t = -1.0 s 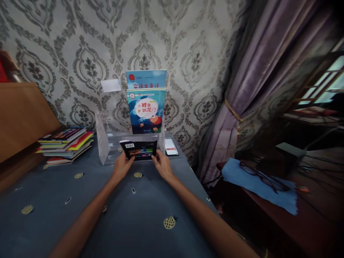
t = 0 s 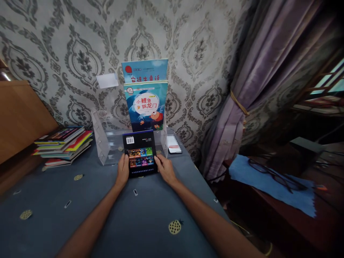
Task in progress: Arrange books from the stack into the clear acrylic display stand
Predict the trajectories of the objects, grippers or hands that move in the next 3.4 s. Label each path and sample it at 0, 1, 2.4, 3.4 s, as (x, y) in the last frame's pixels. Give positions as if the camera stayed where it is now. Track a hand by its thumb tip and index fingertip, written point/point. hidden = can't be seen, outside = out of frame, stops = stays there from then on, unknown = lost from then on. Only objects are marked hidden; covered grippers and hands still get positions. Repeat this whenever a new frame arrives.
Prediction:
right hand: (155, 157)/(155, 164) (154, 156)/(155, 161) (153, 158)/(151, 158) (154, 160)/(152, 158)

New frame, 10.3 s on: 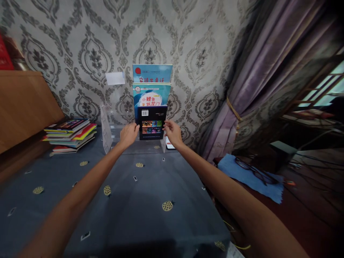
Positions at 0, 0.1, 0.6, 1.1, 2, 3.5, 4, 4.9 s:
black book with pink trim: (67, 125) (67, 125) (67, 125) (67, 125) (69, 124) (67, 165) (78, 168) (88, 183)
left hand: (138, 126)/(137, 129) (138, 126)/(137, 130) (130, 154)/(132, 156) (115, 154)/(117, 158) (79, 130)/(75, 127) (69, 178)/(76, 172) (69, 163)/(67, 160) (82, 173)/(83, 165)
right hand: (165, 126)/(163, 122) (165, 127)/(163, 123) (146, 156)/(143, 154) (140, 164)/(136, 163) stops

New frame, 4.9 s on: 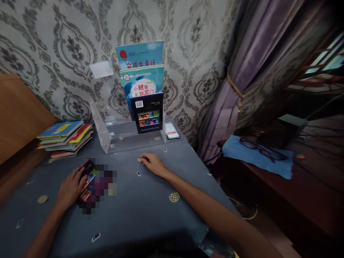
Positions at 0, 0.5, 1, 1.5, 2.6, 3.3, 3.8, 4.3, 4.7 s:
black book with pink trim: (92, 185) (116, 190) (139, 179) (150, 174) stops
left hand: (84, 176)/(85, 168) (110, 176)/(113, 166) (134, 166)/(136, 158) (145, 161)/(146, 154) (138, 159)/(142, 155) (138, 160)/(142, 156) (139, 159)/(143, 155) (150, 157)/(153, 152) (156, 156)/(159, 149)
right hand: (141, 160)/(137, 160) (142, 159)/(137, 159) (147, 157)/(142, 154) (154, 156)/(148, 153) (154, 156)/(150, 153) (150, 159)/(148, 152) (156, 152)/(152, 147) (159, 147)/(156, 140) (159, 146)/(157, 139)

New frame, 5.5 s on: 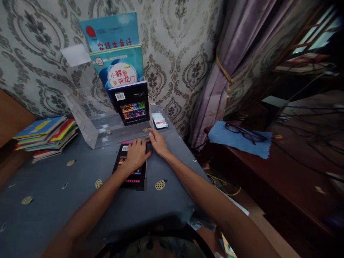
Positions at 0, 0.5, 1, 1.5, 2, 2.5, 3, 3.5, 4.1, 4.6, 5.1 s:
black book with pink trim: (131, 164) (120, 165) (119, 165) (119, 165) (120, 165) (119, 165) (124, 165) (131, 158) (129, 157) stops
left hand: (149, 150)/(145, 145) (143, 152)/(142, 151) (142, 152)/(141, 153) (141, 151)/(140, 153) (141, 151)/(140, 153) (142, 153)/(141, 153) (116, 161)/(116, 156) (124, 159)/(121, 157) (142, 175)/(141, 166) stops
right hand: (149, 133)/(146, 130) (149, 134)/(146, 130) (149, 134)/(145, 131) (149, 134)/(146, 130) (149, 133)/(145, 130) (143, 145)/(143, 148) (136, 152)/(135, 145) (138, 144)/(138, 140) (139, 145)/(137, 140) (147, 157)/(140, 154) (150, 171)/(141, 168)

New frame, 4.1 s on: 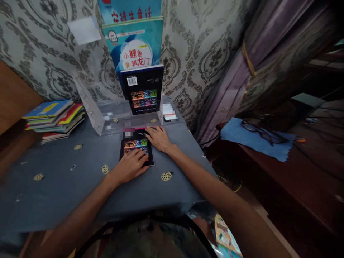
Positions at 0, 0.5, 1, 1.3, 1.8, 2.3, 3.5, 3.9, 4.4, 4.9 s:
left hand: (149, 165)/(148, 156) (147, 162)/(148, 158) (147, 164)/(148, 158) (146, 166)/(147, 159) (119, 178)/(125, 170) (119, 176)/(124, 170) (129, 142)/(128, 139) (129, 142)/(128, 136) (124, 139)/(123, 132) (131, 145)/(129, 138)
right hand: (146, 135)/(145, 130) (155, 148)/(147, 144) (157, 162)/(148, 158) (156, 169)/(147, 166) (153, 170)/(147, 168) (141, 178)/(134, 174) (142, 135)/(141, 131) (145, 151)/(143, 143) (144, 155)/(142, 145) (144, 155)/(142, 145)

